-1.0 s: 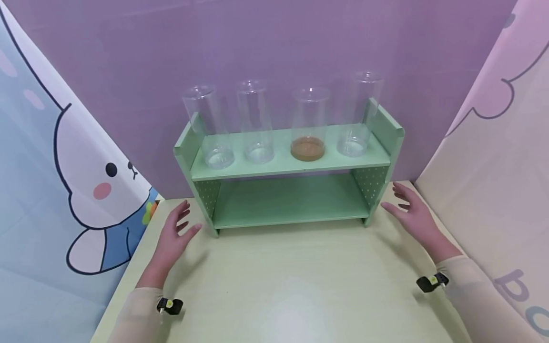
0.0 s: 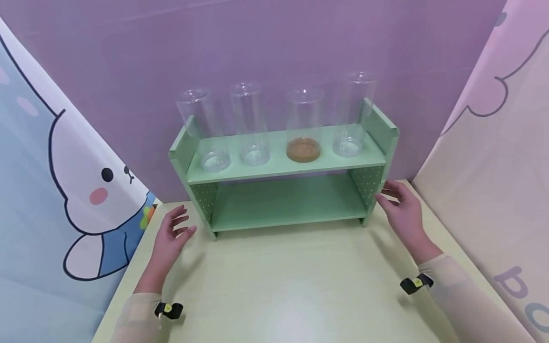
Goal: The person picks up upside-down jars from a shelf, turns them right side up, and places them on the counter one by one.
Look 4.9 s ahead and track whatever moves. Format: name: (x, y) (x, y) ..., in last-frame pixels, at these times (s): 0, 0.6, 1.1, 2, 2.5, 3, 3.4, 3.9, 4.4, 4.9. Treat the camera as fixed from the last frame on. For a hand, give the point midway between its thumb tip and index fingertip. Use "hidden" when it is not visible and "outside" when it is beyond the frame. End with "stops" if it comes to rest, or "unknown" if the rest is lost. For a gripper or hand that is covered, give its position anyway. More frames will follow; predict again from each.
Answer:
clear plastic jar with clear lid: (205, 131) (205, 131) (205, 131) (205, 131) (204, 130) (206, 130) (208, 135) (216, 150) (238, 175) (257, 195)
left hand: (187, 215) (185, 217) (179, 211) (207, 153) (201, 135) (201, 134) (204, 138) (214, 156) (234, 180) (253, 202)

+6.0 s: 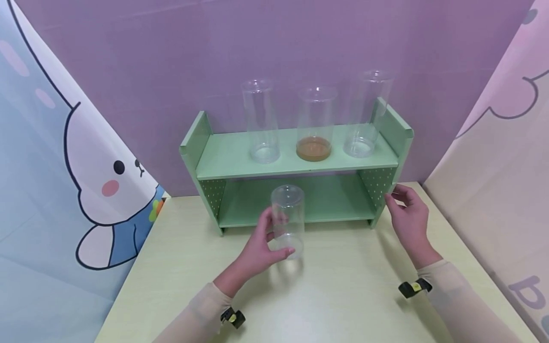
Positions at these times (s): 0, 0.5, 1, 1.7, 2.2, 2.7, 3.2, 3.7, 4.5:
clear plastic jar with clear lid: (288, 223) (294, 226) (296, 229) (302, 232) (304, 235) (308, 234) (313, 229) (311, 222) (301, 225)
left hand: (285, 228) (289, 230) (293, 234) (298, 239) (300, 241) (300, 241) (296, 241) (286, 234) (272, 215)
right hand: (389, 191) (364, 201) (334, 205) (310, 211) (307, 217) (312, 215) (324, 207) (331, 211) (321, 235)

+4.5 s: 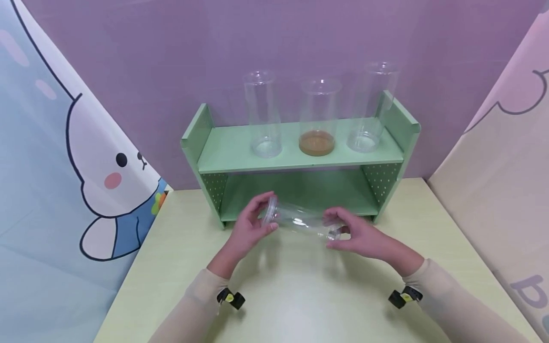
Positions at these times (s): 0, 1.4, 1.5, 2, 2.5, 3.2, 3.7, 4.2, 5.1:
clear plastic jar with clear lid: (303, 220) (302, 229) (302, 229) (304, 230) (288, 235) (255, 227) (238, 225) stops
left hand: (274, 210) (295, 207) (296, 207) (298, 208) (288, 212) (256, 209) (235, 206) (232, 208) (234, 212)
right hand: (323, 231) (306, 247) (306, 247) (305, 245) (307, 244) (313, 240) stops

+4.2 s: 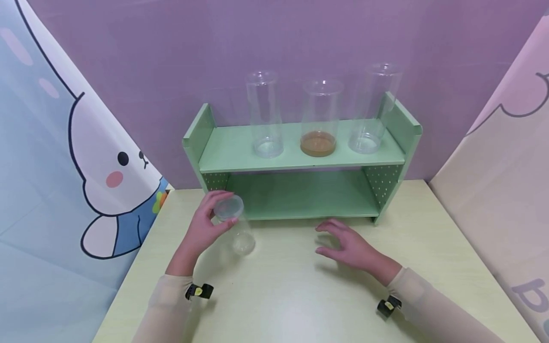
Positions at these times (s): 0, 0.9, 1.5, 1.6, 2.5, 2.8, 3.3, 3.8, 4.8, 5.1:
left hand: (233, 208) (235, 211) (234, 210) (234, 210) (245, 204) (265, 206) (287, 215) (290, 217) stops
right hand: (315, 241) (316, 243) (316, 241) (317, 239) (328, 230) (329, 229) (331, 227) (349, 212) (399, 176) (398, 176)

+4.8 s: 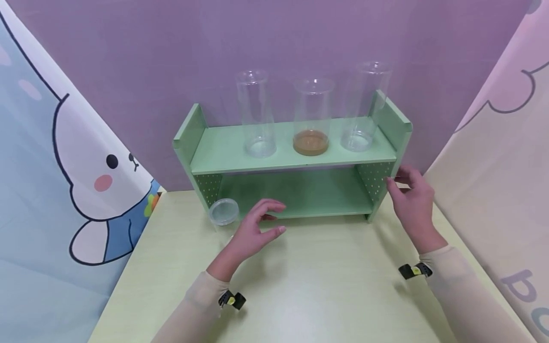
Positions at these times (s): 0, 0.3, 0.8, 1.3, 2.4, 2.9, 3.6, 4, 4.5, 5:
tall clear plastic jar with clear lid: (256, 114) (256, 114) (256, 114) (256, 114) (259, 119) (272, 136) (286, 172) (294, 193) (298, 205) (297, 213)
left hand: (284, 219) (283, 219) (269, 176) (251, 130) (258, 127) (271, 147) (284, 184) (290, 205) (294, 216) (293, 223)

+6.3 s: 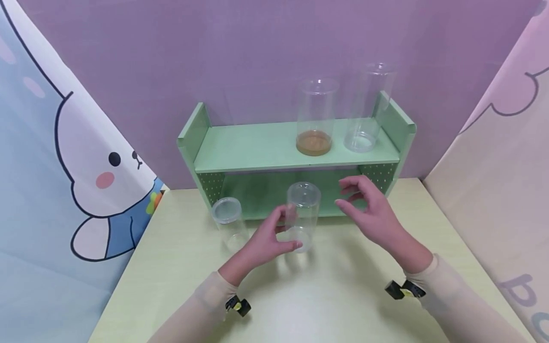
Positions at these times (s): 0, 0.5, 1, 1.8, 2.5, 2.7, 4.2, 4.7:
tall clear plastic jar with clear lid: (301, 217) (304, 221) (309, 225) (316, 216) (321, 209) (319, 209) (314, 219) (310, 228)
left hand: (297, 226) (301, 229) (304, 232) (301, 233) (295, 225) (292, 222) (284, 213) (286, 212)
right hand: (338, 194) (317, 198) (309, 206) (323, 195) (343, 192) (345, 196) (337, 226) (328, 236)

